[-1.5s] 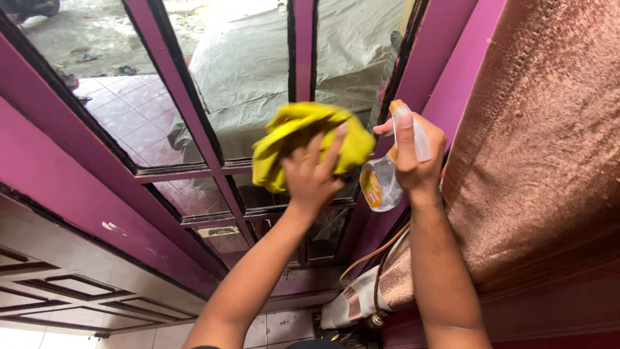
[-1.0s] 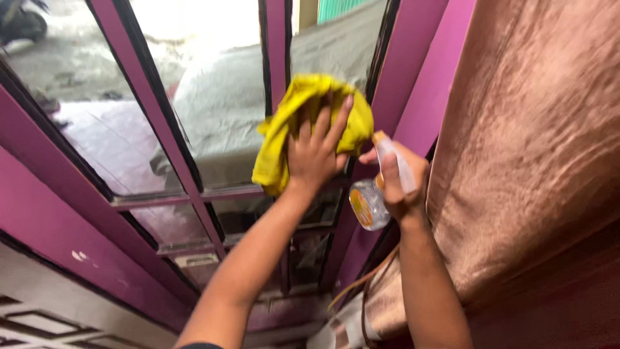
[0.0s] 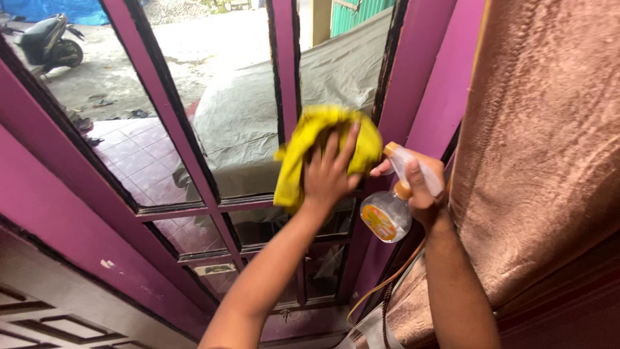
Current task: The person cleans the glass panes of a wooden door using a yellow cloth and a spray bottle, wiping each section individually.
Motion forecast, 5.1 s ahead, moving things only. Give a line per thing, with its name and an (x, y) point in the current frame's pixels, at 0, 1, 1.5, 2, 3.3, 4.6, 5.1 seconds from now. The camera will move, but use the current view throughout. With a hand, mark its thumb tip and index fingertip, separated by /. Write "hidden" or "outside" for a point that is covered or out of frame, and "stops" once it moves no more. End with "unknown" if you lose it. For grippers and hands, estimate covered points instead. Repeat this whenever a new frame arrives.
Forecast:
yellow cloth: (325, 150) (330, 180) (331, 113) (309, 205) (186, 71) (116, 263) (116, 269)
clear spray bottle with orange nozzle: (399, 194) (402, 196) (396, 192) (389, 197) (277, 212) (122, 246) (138, 253)
left hand: (360, 168)/(357, 127) (361, 195)/(362, 162) (368, 133)/(370, 99) (331, 216)/(348, 199) (256, 100)/(215, 27) (143, 270)/(117, 251) (136, 276)/(110, 260)
right hand: (414, 162)/(387, 152) (426, 169)/(394, 153) (424, 163)/(388, 163) (388, 163)/(375, 161) (268, 174)/(265, 173) (111, 229)/(118, 226) (130, 232)/(134, 237)

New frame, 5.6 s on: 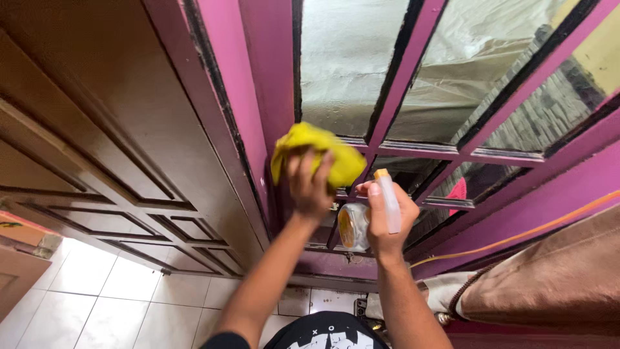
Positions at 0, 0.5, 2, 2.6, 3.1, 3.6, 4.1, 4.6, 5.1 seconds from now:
yellow cloth: (316, 155) hidden (332, 135) (348, 52) (332, 142) (333, 54) (325, 135) (351, 25) (336, 91)
clear spray bottle with orange nozzle: (372, 211) (401, 202) (379, 186) (436, 156) (417, 67) (421, 67) (443, 88) (442, 102) (437, 105)
right hand: (374, 187)/(366, 185) (412, 181)/(400, 175) (370, 171)/(380, 159) (419, 132)/(435, 116) (388, 44)/(408, 36) (393, 52)/(412, 54) (407, 74)/(434, 51) (412, 91)/(436, 86) (410, 92)/(434, 84)

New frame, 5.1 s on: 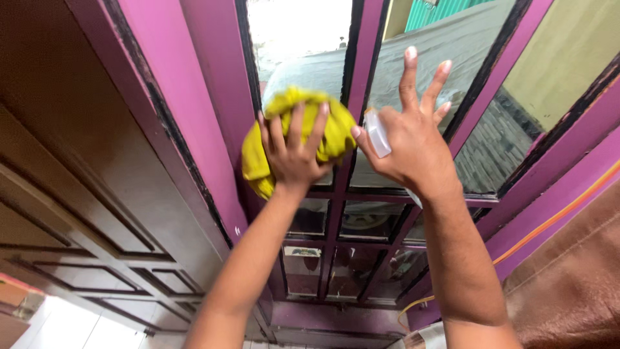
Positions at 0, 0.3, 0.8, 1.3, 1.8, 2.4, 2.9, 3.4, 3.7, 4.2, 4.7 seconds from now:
yellow cloth: (297, 136) (302, 98) (305, 66) (307, 83) (308, 132) (315, 98) (317, 115) (317, 117) (313, 26) (309, 195) (297, 207)
clear spray bottle with orange nozzle: (381, 142) (385, 145) (390, 145) (387, 146) (388, 145) (391, 149) (393, 149) (391, 149) (391, 153) (402, 148) (392, 216)
left hand: (349, 147)/(325, 105) (358, 104)/(323, 58) (364, 84)/(330, 30) (366, 105)/(333, 44) (360, 138)/(328, 92) (376, 101)/(347, 45) (373, 119)/(350, 66) (374, 119)/(347, 70) (383, 44)/outside (341, 211)/(334, 180) (317, 208)/(318, 181)
right hand: (356, 133)/(377, 125) (359, 136)/(379, 128) (368, 138)/(379, 121) (371, 148)/(381, 127) (374, 146)/(386, 135) (378, 151)/(386, 134) (378, 154)/(390, 136) (376, 153)/(390, 136) (377, 156)/(383, 131) (385, 152)/(389, 129) (378, 205)/(381, 189)

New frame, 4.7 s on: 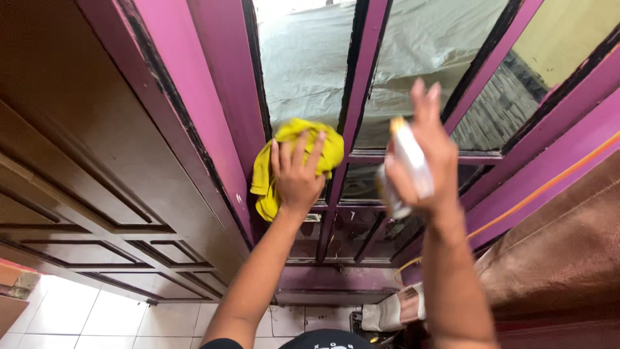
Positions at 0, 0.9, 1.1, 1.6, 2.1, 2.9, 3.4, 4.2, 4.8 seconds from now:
yellow cloth: (296, 163) (265, 223) (269, 224) (280, 213) (299, 187) (304, 182) (296, 177) (291, 206) (304, 205)
clear spray bottle with orange nozzle: (407, 170) (321, 209) (322, 211) (334, 215) (345, 216) (350, 216) (346, 215) (353, 221) (364, 227)
left hand: (318, 163)/(320, 134) (272, 238)/(260, 214) (275, 238)/(257, 214) (290, 221)/(265, 206) (323, 191)/(316, 171) (325, 191)/(324, 163) (317, 191)/(319, 160) (307, 214)/(300, 189) (318, 219)/(318, 193)
right hand: (393, 158)/(396, 140) (309, 196)/(313, 201) (310, 196)/(313, 204) (323, 203)/(325, 202) (339, 198)/(336, 197) (346, 199)/(343, 197) (341, 200)/(337, 198) (346, 205)/(342, 203) (361, 209)/(355, 209)

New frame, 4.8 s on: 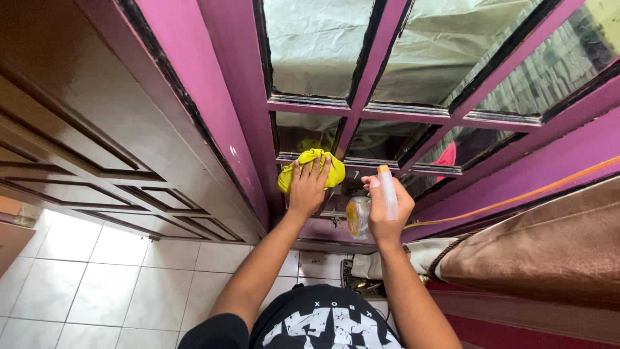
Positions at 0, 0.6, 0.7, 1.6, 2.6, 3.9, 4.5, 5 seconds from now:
yellow cloth: (311, 170) (314, 145) (313, 152) (305, 156) (310, 147) (287, 167) (286, 166) (283, 178)
clear spray bottle with orange nozzle: (377, 202) (376, 209) (377, 207) (369, 179) (373, 169) (372, 174) (373, 174) (373, 186)
left hand: (325, 185)/(327, 158) (329, 142)/(331, 128) (326, 151)/(332, 139) (329, 151)/(322, 144) (326, 150)/(332, 140) (299, 166)/(287, 150) (297, 170)/(289, 150) (293, 181)/(288, 160)
right hand: (375, 182)/(368, 181) (375, 186)/(369, 184) (375, 187)/(369, 184) (358, 166)/(366, 156) (360, 158)/(368, 153) (359, 156)/(365, 152) (362, 158)/(366, 155) (365, 168)/(369, 165)

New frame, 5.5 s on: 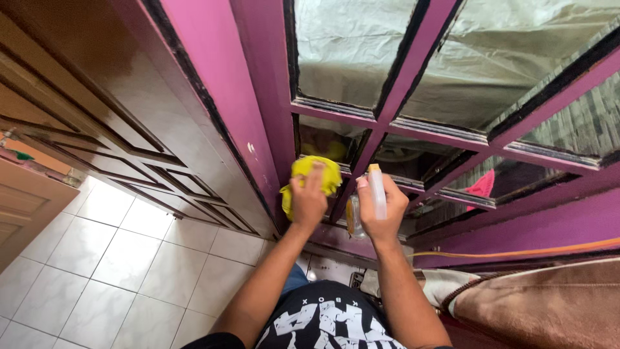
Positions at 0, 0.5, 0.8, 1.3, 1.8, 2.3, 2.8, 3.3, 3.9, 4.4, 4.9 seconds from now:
yellow cloth: (312, 182) (308, 191) (293, 193) (296, 184) (303, 151) (319, 171) (317, 150) (329, 165) (325, 156) (314, 157) (332, 161)
clear spray bottle with orange nozzle: (369, 201) (351, 199) (345, 201) (350, 200) (366, 200) (379, 197) (381, 192) (379, 194) (384, 197) (388, 203) (377, 202)
left hand: (320, 187)/(319, 164) (320, 198)/(324, 174) (302, 203)/(292, 182) (298, 197)/(283, 176) (313, 165)/(290, 147) (340, 180)/(328, 161) (340, 156)/(308, 135) (350, 168)/(335, 145) (342, 164)/(342, 141) (340, 163)/(325, 138) (357, 174)/(357, 147)
right hand: (363, 182)/(362, 179) (342, 182)/(346, 184) (335, 182)/(339, 183) (340, 183)/(341, 184) (360, 181)/(357, 181) (379, 178)/(374, 175) (383, 173)/(377, 170) (374, 176)/(374, 172) (379, 180)/(379, 175) (385, 185)/(384, 179) (373, 181)/(374, 174)

